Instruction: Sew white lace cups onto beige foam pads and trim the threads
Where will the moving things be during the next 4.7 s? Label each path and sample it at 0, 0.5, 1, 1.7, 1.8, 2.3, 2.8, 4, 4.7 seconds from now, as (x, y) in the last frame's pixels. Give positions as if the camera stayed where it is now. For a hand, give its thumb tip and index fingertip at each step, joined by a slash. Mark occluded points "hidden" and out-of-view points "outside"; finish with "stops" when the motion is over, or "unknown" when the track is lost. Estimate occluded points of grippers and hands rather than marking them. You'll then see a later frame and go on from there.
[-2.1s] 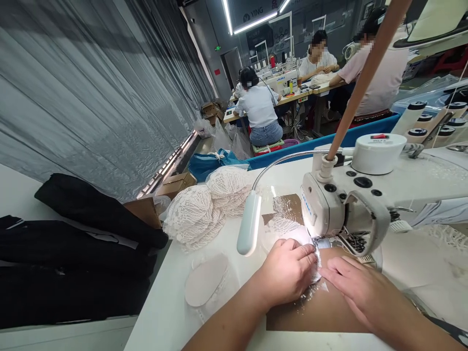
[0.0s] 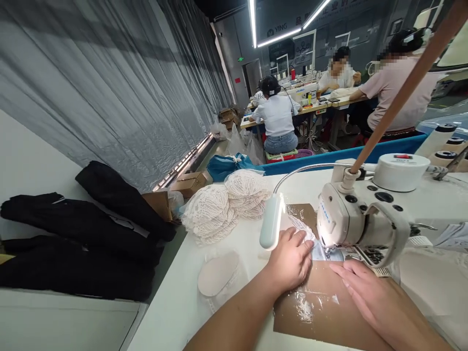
beige foam pad with white lace cup: (294, 237) (280, 230) stops
beige foam pad with white lace cup: (219, 275) (219, 275) (280, 340) (324, 300) (327, 304) (325, 304) (310, 285) (308, 282) (308, 280)
left hand: (311, 256)/(314, 245) (271, 255)/(264, 238) (274, 333)/(268, 311) (309, 265)/(317, 257) (317, 273)/(326, 267) (331, 287)/(330, 262) (316, 275)/(324, 263) (323, 281)/(323, 264) (321, 280)/(334, 269)

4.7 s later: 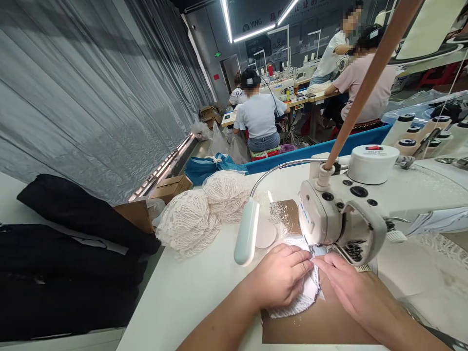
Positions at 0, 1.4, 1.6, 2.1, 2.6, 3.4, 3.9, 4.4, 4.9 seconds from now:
beige foam pad with white lace cup: (296, 280) (292, 257) (291, 256) stops
left hand: (307, 281)/(319, 267) (315, 291)/(311, 266) (313, 295)/(306, 272) (299, 273)/(295, 277) (311, 288)/(315, 269) (304, 286)/(314, 276) (305, 293)/(316, 286) (307, 297)/(319, 293) (311, 276)/(315, 262)
right hand: (333, 273)/(313, 259) (333, 273)/(313, 259) (333, 273)/(313, 263) (334, 276)/(313, 264) (346, 284)/(316, 272) (344, 290)/(317, 282) (347, 297)/(319, 293) (338, 291)/(318, 292) (344, 299)/(318, 294)

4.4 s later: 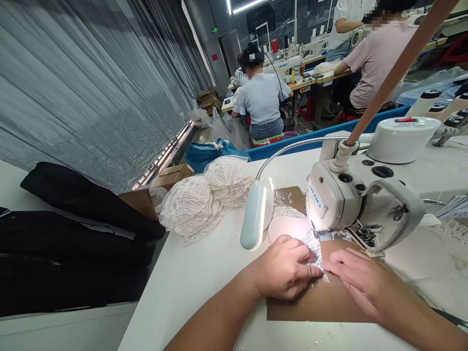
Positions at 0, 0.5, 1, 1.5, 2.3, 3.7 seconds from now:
beige foam pad with white lace cup: (296, 240) (296, 238) (295, 233) (291, 226) (288, 233) (290, 239)
left hand: (311, 279)/(323, 276) (316, 260)/(320, 247) (313, 259)/(320, 248) (307, 252)/(318, 243) (311, 257)/(305, 240) (308, 252)/(314, 242)
right hand: (343, 274)/(322, 274) (348, 281)/(322, 277) (346, 268)/(321, 261) (349, 257)/(318, 240) (344, 258)/(324, 245) (336, 264)/(319, 256)

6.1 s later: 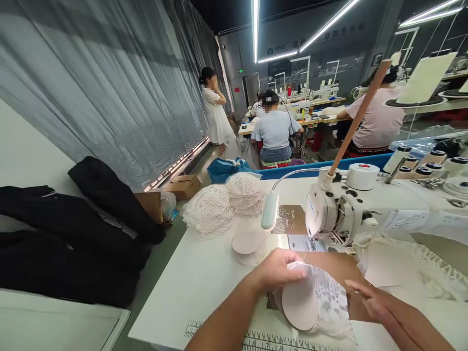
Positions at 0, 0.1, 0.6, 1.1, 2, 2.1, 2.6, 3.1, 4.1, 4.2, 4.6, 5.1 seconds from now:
beige foam pad with white lace cup: (249, 243) (249, 243) (249, 243) (249, 243) (249, 243) (249, 243) (249, 243) (249, 243) (249, 243) (249, 243) (249, 243) (276, 279)
beige foam pad with white lace cup: (307, 300) (305, 301) (301, 306) (305, 303) (307, 293) (306, 292) (317, 308) (324, 319) (324, 316) (323, 316) (321, 311) (345, 322)
dark metal thread snips: (363, 294) (341, 282) (322, 280) (337, 275) (336, 286) (335, 279) (327, 278) (332, 288) (328, 286) (328, 286) (337, 281) (345, 289)
left hand: (311, 280)/(303, 276) (313, 281)/(305, 277) (316, 288)/(293, 289) (316, 283)/(311, 284) (294, 287)/(301, 267) (289, 286)/(297, 263) (296, 274)/(297, 262) (318, 289)/(312, 294) (323, 293)/(298, 300) (324, 293)/(302, 300) (293, 264)/(285, 279) (281, 255)/(280, 255)
right hand: (364, 304)/(343, 280) (344, 289)/(325, 271) (316, 280)/(310, 283) (317, 281)/(320, 279) (325, 283)/(329, 290) (322, 277)/(325, 279) (313, 277)/(318, 290) (318, 287)/(318, 293) (318, 287)/(315, 294) (319, 285)/(318, 295) (319, 283)/(313, 262) (335, 290)/(338, 297)

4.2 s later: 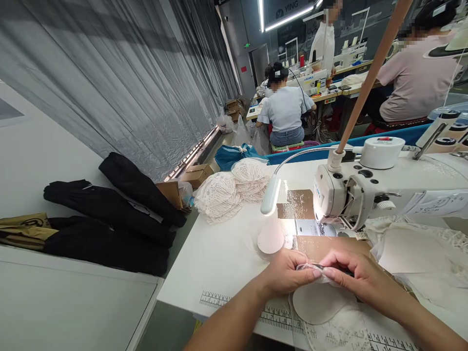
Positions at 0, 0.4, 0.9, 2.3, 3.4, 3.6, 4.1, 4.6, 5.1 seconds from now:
beige foam pad with white lace cup: (271, 237) (271, 237) (278, 262) (288, 281) (278, 277) (288, 282) (290, 279) (289, 277) (289, 282)
beige foam pad with white lace cup: (320, 299) (320, 293) (348, 304) stops
dark metal thread snips: (333, 270) (343, 265) (352, 273) (319, 259) (316, 254) (316, 253) (314, 245) (315, 255) (310, 257)
left hand: (326, 276)/(304, 281) (295, 248)/(287, 261) (286, 238)/(285, 239) (308, 264)/(307, 263) (289, 258)/(294, 244) (296, 261)/(298, 244) (305, 262)/(305, 259) (304, 257)/(305, 257) (308, 267)/(300, 266)
right hand: (322, 269)/(321, 277) (324, 266)/(319, 246) (341, 273)/(345, 280) (308, 256)/(307, 262) unknown

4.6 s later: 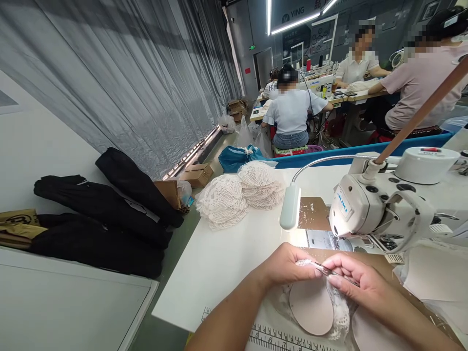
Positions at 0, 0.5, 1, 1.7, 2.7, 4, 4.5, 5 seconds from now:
beige foam pad with white lace cup: (313, 303) (313, 310) (326, 311) (325, 303) (316, 292) (331, 279) (325, 267) (319, 256)
dark metal thread snips: (336, 274) (330, 276) (341, 268) (350, 255) (341, 263) (361, 277) (345, 272) (347, 275)
left hand: (325, 277)/(323, 275) (329, 288)/(317, 286) (324, 289)/(319, 273) (317, 269)/(308, 272) (317, 267)/(317, 276) (328, 277)/(335, 261) (331, 270)/(336, 242) (321, 262)/(335, 244)
right hand: (328, 272)/(321, 272) (325, 272)/(323, 282) (328, 267)/(336, 276) (337, 252)/(341, 272) (328, 266)/(337, 281) (366, 278)/(348, 268) (364, 278)/(335, 256) (368, 282)/(338, 261)

